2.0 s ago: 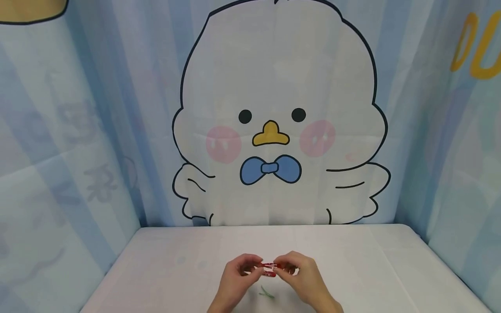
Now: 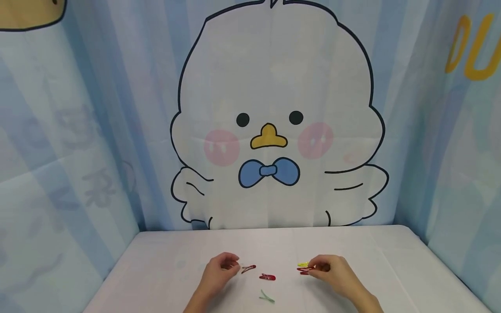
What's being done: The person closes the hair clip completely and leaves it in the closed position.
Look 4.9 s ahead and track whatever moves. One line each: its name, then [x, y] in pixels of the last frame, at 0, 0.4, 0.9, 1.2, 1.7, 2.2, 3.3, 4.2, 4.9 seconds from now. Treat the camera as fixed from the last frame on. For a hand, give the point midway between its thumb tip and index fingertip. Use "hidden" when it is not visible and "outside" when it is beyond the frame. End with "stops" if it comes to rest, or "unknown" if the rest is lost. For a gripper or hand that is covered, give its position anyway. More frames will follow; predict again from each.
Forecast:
red snap hair clip: [305, 269] [309, 274] [310, 279] stops
red snap hair clip: [248, 269] [248, 269] [248, 269] [248, 267] [249, 269] [248, 263] [259, 263] [263, 274] [265, 273]
left hand: [241, 260] [243, 264] [244, 267] [243, 269] [243, 268] [243, 265] [252, 263] [258, 272] [261, 271]
right hand: [309, 269] [312, 275] [314, 278] [314, 280] [314, 275] [312, 265] [294, 266] [271, 270] [272, 270]

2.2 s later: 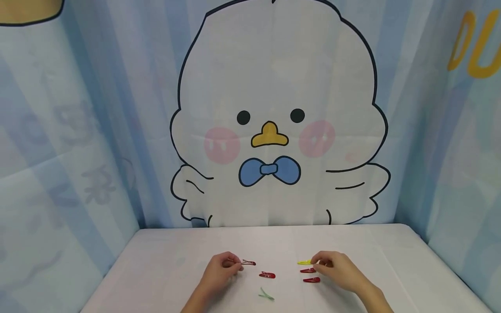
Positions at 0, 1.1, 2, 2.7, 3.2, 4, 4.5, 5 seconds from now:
red snap hair clip: [248, 263] [259, 263] [264, 274] [265, 273] [265, 274] [267, 272] [268, 269] [286, 265]
left hand: [243, 263] [252, 262] [258, 272] [261, 270] [261, 271] [261, 269] [262, 267] [256, 270]
right hand: [313, 265] [295, 265] [272, 270] [272, 270] [270, 270] [269, 272] [275, 269] [290, 266]

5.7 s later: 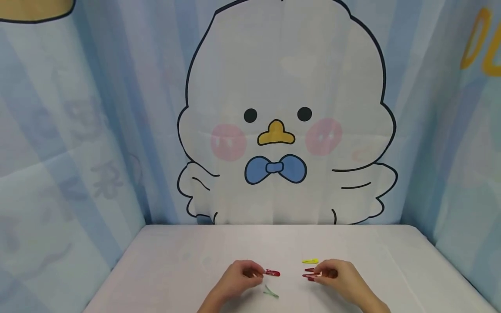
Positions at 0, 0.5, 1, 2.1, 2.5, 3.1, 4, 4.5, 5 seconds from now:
red snap hair clip: [311, 276] [315, 286] [316, 293] stops
green snap hair clip: [271, 293] [271, 293] [269, 293] [269, 285] [268, 277] [271, 269] [274, 268] stops
left hand: [265, 274] [265, 280] [265, 282] [264, 279] [263, 271] [266, 263] [269, 261] [270, 262] [272, 265]
right hand: [315, 275] [319, 285] [319, 289] [314, 272] [308, 267] [294, 261] [281, 263] stops

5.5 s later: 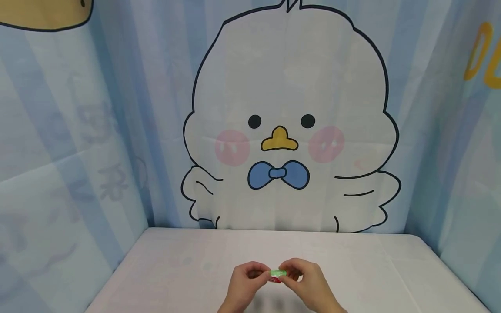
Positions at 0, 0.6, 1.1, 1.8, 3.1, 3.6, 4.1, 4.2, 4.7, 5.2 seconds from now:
green snap hair clip: [278, 273] [279, 274] [293, 263] [309, 275] [322, 310] stops
red snap hair clip: [275, 280] [275, 280] [275, 280] [275, 280] [274, 280] [272, 273] [271, 266] stops
left hand: [271, 268] [270, 266] [262, 263] [264, 271] [268, 277] [267, 271] [266, 262] stops
right hand: [280, 271] [285, 273] [297, 265] [312, 276] [323, 305] [323, 297] [318, 277] [315, 273] [301, 258] [284, 259]

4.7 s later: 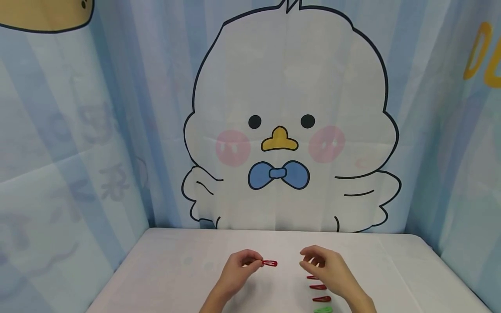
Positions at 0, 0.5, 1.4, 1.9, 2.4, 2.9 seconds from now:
right hand: [301, 258] [284, 259] [273, 266] [271, 268] [270, 271] [277, 270]

